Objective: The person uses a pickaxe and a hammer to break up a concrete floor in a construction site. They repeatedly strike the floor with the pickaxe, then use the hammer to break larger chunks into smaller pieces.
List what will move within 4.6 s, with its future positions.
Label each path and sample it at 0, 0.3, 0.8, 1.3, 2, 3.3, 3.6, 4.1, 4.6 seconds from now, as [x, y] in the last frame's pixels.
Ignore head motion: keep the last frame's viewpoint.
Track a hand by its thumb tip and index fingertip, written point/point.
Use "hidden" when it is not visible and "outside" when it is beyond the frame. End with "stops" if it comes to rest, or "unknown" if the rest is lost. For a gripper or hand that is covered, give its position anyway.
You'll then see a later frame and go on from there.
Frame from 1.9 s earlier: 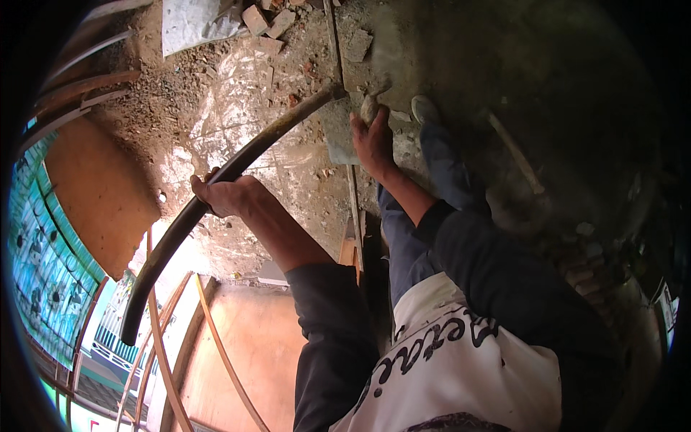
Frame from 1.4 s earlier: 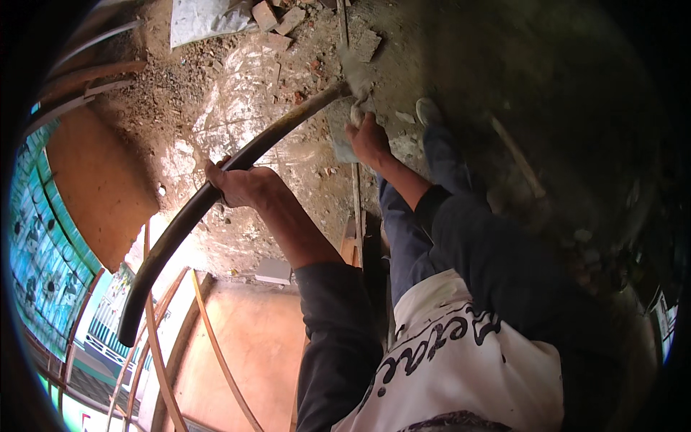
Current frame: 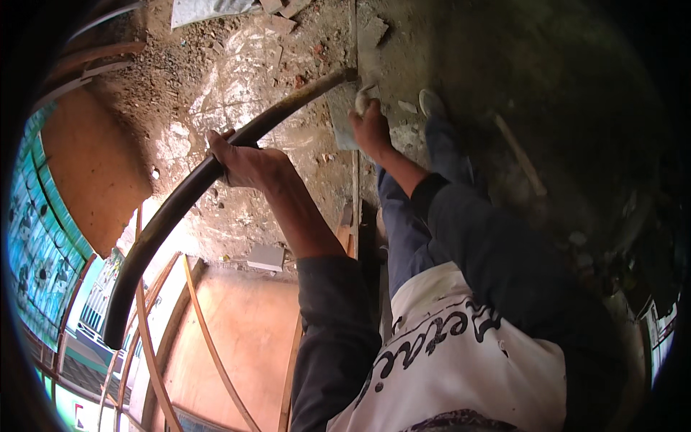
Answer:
pointed masonry trowel: [365, 87] [361, 81] [361, 52] [358, 49] [379, 61] [364, 57] [346, 70] [364, 50] [372, 72]
right hand: [347, 117]/[363, 110] [347, 117]/[363, 111] [347, 98]/[362, 90] [350, 88]/[361, 91] [351, 109]/[355, 114] [353, 99]/[361, 102] [345, 113]/[357, 108] [358, 92]/[371, 84] [358, 115]/[370, 110]

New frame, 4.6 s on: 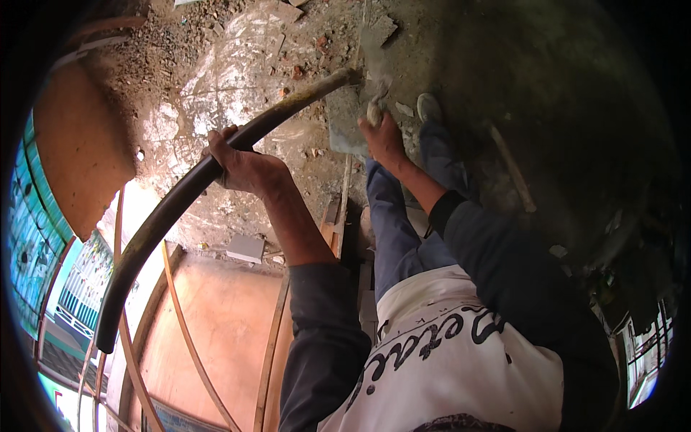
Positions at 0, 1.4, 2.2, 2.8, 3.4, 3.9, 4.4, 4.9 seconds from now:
long-handled hoe with square blade: [280, 112] [270, 119] [273, 126] [272, 125] [272, 124] [284, 116] [290, 148] [314, 139]
pointed masonry trowel: [379, 77] [402, 153] [379, 132] [380, 163] [387, 144] [408, 163] [465, 155] [389, 132]
left hand: [210, 136]/[215, 140] [278, 98]/[273, 101] [298, 103]/[286, 106] [302, 103]/[290, 103] [299, 102]/[289, 102] [300, 93]/[302, 97] [240, 153]/[260, 147] [286, 152]/[288, 150]
right hand: [359, 120]/[371, 115] [412, 193]/[418, 184] [412, 148]/[404, 137] [404, 165]/[407, 154] [395, 154]/[403, 142] [427, 202]/[432, 185] [461, 190]/[469, 177] [401, 189]/[410, 167]

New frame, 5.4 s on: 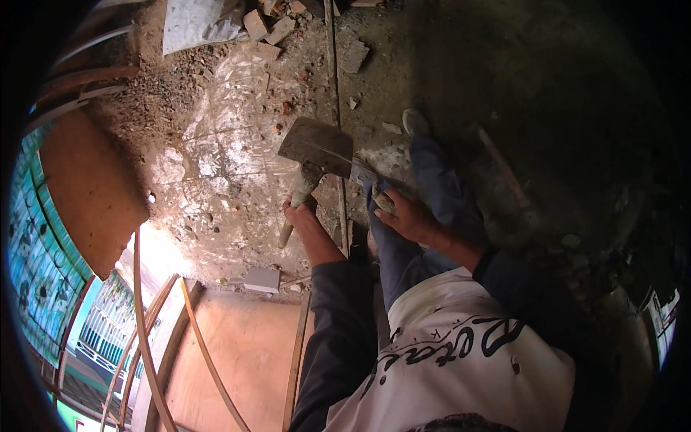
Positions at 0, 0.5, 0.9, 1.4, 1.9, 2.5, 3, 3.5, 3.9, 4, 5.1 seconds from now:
long-handled hoe with square blade: [309, 176] [313, 176] [315, 179] [313, 183] [310, 188] [313, 187] [314, 188] [318, 189] [320, 189] stops
pointed masonry trowel: [358, 167] [362, 155] [357, 139] [345, 158] [348, 113] [350, 141] [348, 138] [334, 110] [343, 101] [355, 77] [313, 146]
left hand: [287, 197]/[287, 197] [293, 193]/[294, 192] [295, 197]/[298, 196] [291, 196]/[296, 192] [291, 196]/[296, 193] [294, 197]/[300, 193] [298, 194]/[304, 189] [301, 193]/[307, 188] [301, 193]/[307, 188] [301, 194]/[307, 189] [306, 200]/[311, 194]
right hand: [379, 212]/[384, 189] [379, 182]/[383, 170] [370, 181]/[375, 166] [372, 181]/[367, 161] [368, 177]/[369, 152] [375, 183]/[376, 171] [370, 174]/[371, 166] [364, 158]/[369, 140] [365, 151]/[368, 132] [363, 151]/[368, 130] [365, 172]/[359, 158]

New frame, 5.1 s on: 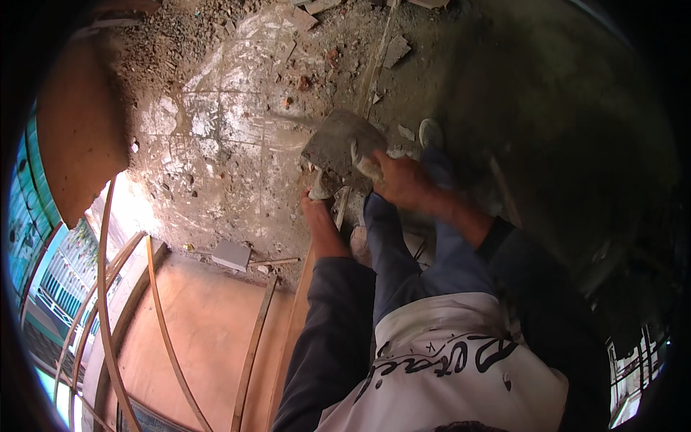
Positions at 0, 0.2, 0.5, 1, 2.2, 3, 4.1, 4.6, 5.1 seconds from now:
long-handled hoe with square blade: [324, 175] [324, 176] [322, 176] [327, 179] [323, 186] [324, 184] [325, 176] [322, 178] [309, 188]
pointed masonry trowel: [337, 135] [371, 125] [365, 132] [347, 134] [393, 80] [372, 111] [380, 158] [387, 170] [414, 152]
right hand: [386, 179]/[383, 161] [395, 170]/[396, 155] [391, 174]/[392, 158] [392, 184]/[395, 166] [383, 152]/[392, 135] [379, 151]/[393, 145] [388, 223]/[400, 208] [392, 232]/[405, 214] [419, 195]/[418, 196]

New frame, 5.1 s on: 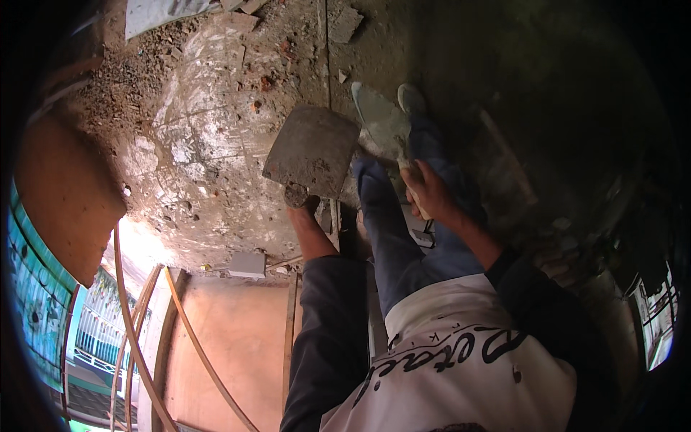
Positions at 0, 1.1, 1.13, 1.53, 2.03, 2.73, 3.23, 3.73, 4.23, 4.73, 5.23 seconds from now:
long-handled hoe with square blade: [299, 186] [296, 184] [296, 184] [306, 191] [283, 227] [272, 240] [262, 236] [253, 230] [259, 230] [262, 230] [268, 228]
pointed masonry trowel: [388, 129] [368, 134] [357, 140] [400, 113] [348, 213] [159, 251] [217, 285] [240, 315] [182, 232] [184, 275] [225, 281]
left hand: [304, 193]/[300, 185] [306, 190]/[299, 182] [307, 190]/[299, 182] [310, 195]/[310, 188] [278, 236]/[275, 230] [265, 257]/[261, 245] [239, 253]/[240, 236] [224, 241]/[233, 241] [239, 248]/[242, 229] [245, 250]/[246, 231] [241, 236]/[247, 234]
right hand: [404, 175]/[405, 174] [387, 165]/[388, 174] [380, 175]/[382, 184] [411, 163]/[413, 162] [391, 263]/[394, 233] [280, 335]/[282, 288] [314, 349]/[322, 303] [315, 353]/[321, 322] [273, 310]/[285, 266] [271, 335]/[284, 293] [271, 308]/[290, 288]

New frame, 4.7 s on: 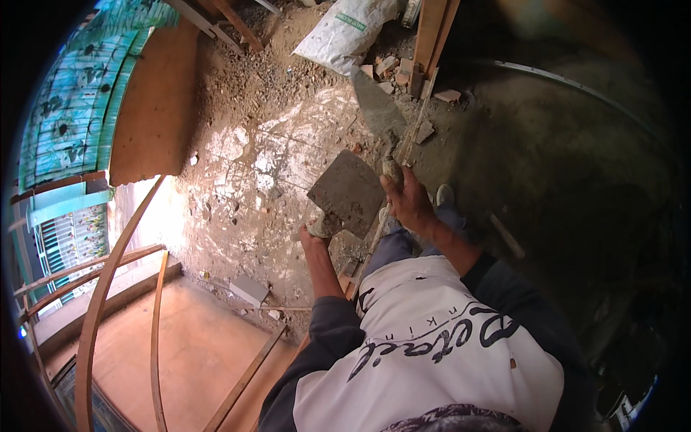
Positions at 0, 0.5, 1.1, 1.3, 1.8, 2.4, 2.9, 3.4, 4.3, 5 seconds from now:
long-handled hoe with square blade: [326, 218] [327, 222] [329, 224] [329, 225] [333, 223] [335, 215] [353, 218] [396, 197] [480, 155] [485, 166]
pointed masonry trowel: [383, 119] [365, 155] [365, 158] [393, 131] [364, 156] [405, 143] [443, 151] [508, 213] [508, 264] [505, 284]
left hand: [304, 225]/[314, 213] [303, 218]/[311, 217] [306, 224]/[315, 214] [302, 222]/[311, 223] [306, 224]/[314, 223] [312, 217]/[322, 207] [329, 207]/[338, 212] [405, 185]/[409, 184] [490, 139]/[488, 145] [492, 144]/[484, 141]
right hand: [384, 178]/[389, 179] [380, 179]/[383, 191] [379, 178]/[381, 192] [383, 177]/[382, 191] [377, 203]/[385, 204] [403, 213]/[413, 206] [440, 206]/[442, 207] [496, 248]/[495, 250] [488, 289]/[493, 285] [489, 297]/[494, 293]

